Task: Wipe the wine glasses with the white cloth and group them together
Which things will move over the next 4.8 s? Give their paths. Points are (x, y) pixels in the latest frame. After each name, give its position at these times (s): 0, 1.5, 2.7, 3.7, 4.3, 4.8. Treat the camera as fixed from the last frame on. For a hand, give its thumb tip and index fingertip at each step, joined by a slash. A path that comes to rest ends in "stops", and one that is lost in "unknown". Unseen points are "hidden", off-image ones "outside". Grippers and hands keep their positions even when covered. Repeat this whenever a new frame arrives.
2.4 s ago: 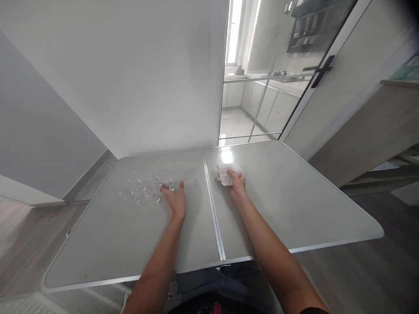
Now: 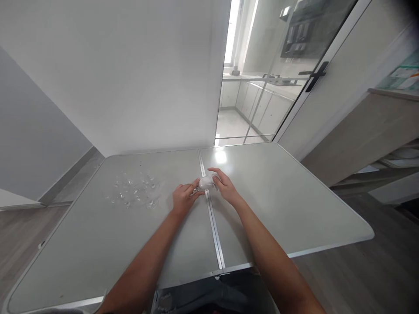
left hand: (204, 192)/(199, 181) (206, 201)/(207, 192) (207, 199)/(203, 194) (206, 199)/(202, 194) (196, 183)/(196, 186) (206, 197)/(202, 194)
right hand: (214, 176)/(209, 170) (218, 173)/(212, 174) (211, 176)/(209, 183) (210, 177)/(208, 185) (204, 183)/(203, 170) (206, 183)/(202, 185)

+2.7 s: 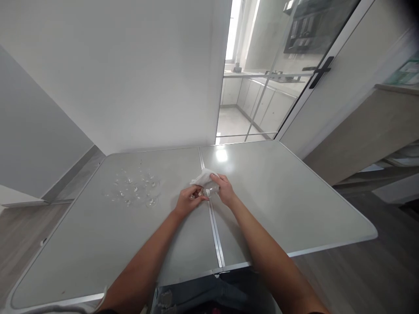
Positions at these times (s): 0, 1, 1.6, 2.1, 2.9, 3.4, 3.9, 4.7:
white cloth: (206, 178) (206, 178) (202, 174) (208, 181) (200, 180) (199, 186) (197, 194) (197, 192)
clear wine glass: (204, 190) (205, 190) (196, 182) (202, 189) (192, 176) (193, 179) (189, 180) (188, 181)
left hand: (207, 198)/(203, 193) (206, 198)/(202, 192) (196, 181)/(196, 184) (206, 195)/(202, 193) (194, 182)/(191, 173) (196, 183)/(191, 175) (186, 178)/(189, 173) (185, 178)/(186, 172)
right hand: (211, 174)/(209, 182) (210, 176)/(208, 184) (204, 181)/(203, 169) (206, 182)/(202, 184) (205, 179)/(198, 184) (197, 187)/(199, 184) (195, 189)/(194, 192) (195, 190)/(196, 186)

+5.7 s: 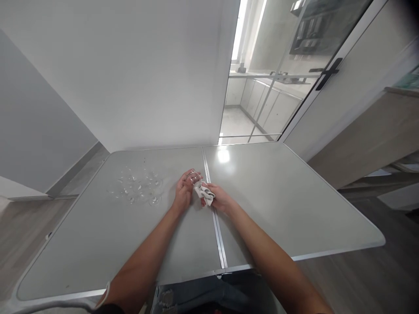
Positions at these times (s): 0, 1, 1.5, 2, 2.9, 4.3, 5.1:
white cloth: (204, 194) (207, 194) (204, 195) (208, 181) (203, 183) (202, 187) (205, 186)
clear wine glass: (194, 180) (194, 181) (192, 182) (182, 178) (180, 184) stops
left hand: (189, 179)/(193, 171) (191, 183)/(193, 172) (199, 187)/(197, 178) (192, 181)/(183, 172) (198, 180)/(196, 178) stops
right hand: (202, 184)/(202, 192) (202, 185)/(202, 192) (199, 186)/(199, 190) (215, 177)/(212, 179) (206, 181)/(204, 183) (206, 184)/(205, 188) (208, 184)/(206, 187)

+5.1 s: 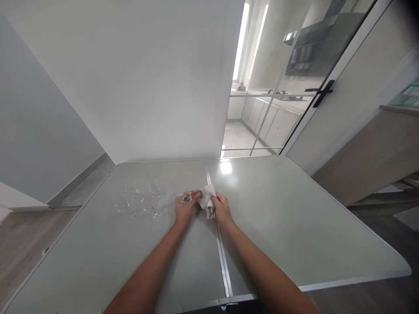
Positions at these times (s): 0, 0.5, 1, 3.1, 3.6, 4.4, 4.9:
white cloth: (208, 200) (212, 215) (215, 215) (225, 177) (232, 190) (251, 201) (185, 179)
clear wine glass: (185, 198) (191, 195) (207, 194) (206, 173) (229, 171) (245, 177) (244, 179)
left hand: (199, 193)/(197, 192) (203, 196)/(202, 197) (207, 200)/(209, 198) (203, 198)/(191, 205) stops
right hand: (211, 198)/(209, 201) (214, 203)/(209, 195) (210, 199)/(208, 197) (200, 176)/(204, 170) (227, 177)/(231, 175) (244, 185)/(249, 185) (162, 184)/(151, 181)

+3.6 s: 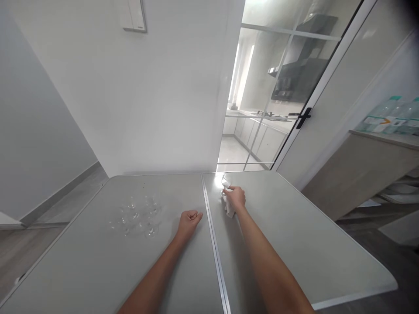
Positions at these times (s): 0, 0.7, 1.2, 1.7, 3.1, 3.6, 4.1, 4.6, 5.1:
white cloth: (228, 205) (248, 216) (184, 193) hidden (209, 214) (213, 206) (214, 204) (211, 214) (212, 213)
clear wine glass: (226, 185) (241, 191) stops
clear wine glass: (153, 207) (153, 207) (153, 207) (168, 199) (197, 211) (192, 210) (202, 206) (204, 215) (205, 214)
right hand: (223, 191)/(227, 189) (241, 199)/(245, 200) (161, 199)/(150, 195) (171, 194)/(170, 196) (210, 206)/(211, 196) (218, 201)/(219, 198) (213, 206)/(212, 200) (217, 211)/(208, 197) (218, 199)/(211, 194)

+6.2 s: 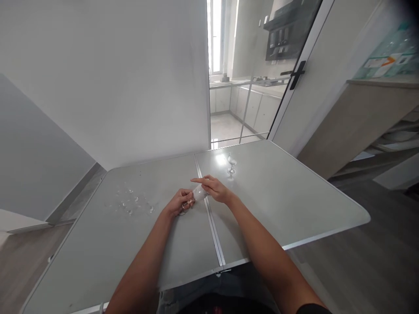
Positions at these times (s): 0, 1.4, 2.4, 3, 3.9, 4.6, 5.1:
white cloth: (200, 192) (209, 173) (189, 180) (195, 184) (204, 190) (198, 176) (197, 197)
clear wine glass: (194, 196) (187, 183) (188, 187) (200, 185) (204, 193) (196, 185) (209, 199)
left hand: (194, 194)/(194, 204) (189, 187)/(185, 178) (194, 190)/(192, 194) (195, 193)/(196, 196) (203, 201)/(203, 202) (194, 191)/(193, 198) (200, 204)/(201, 208)
right hand: (203, 186)/(192, 182) (218, 167)/(216, 164) (190, 196)/(182, 190) unknown

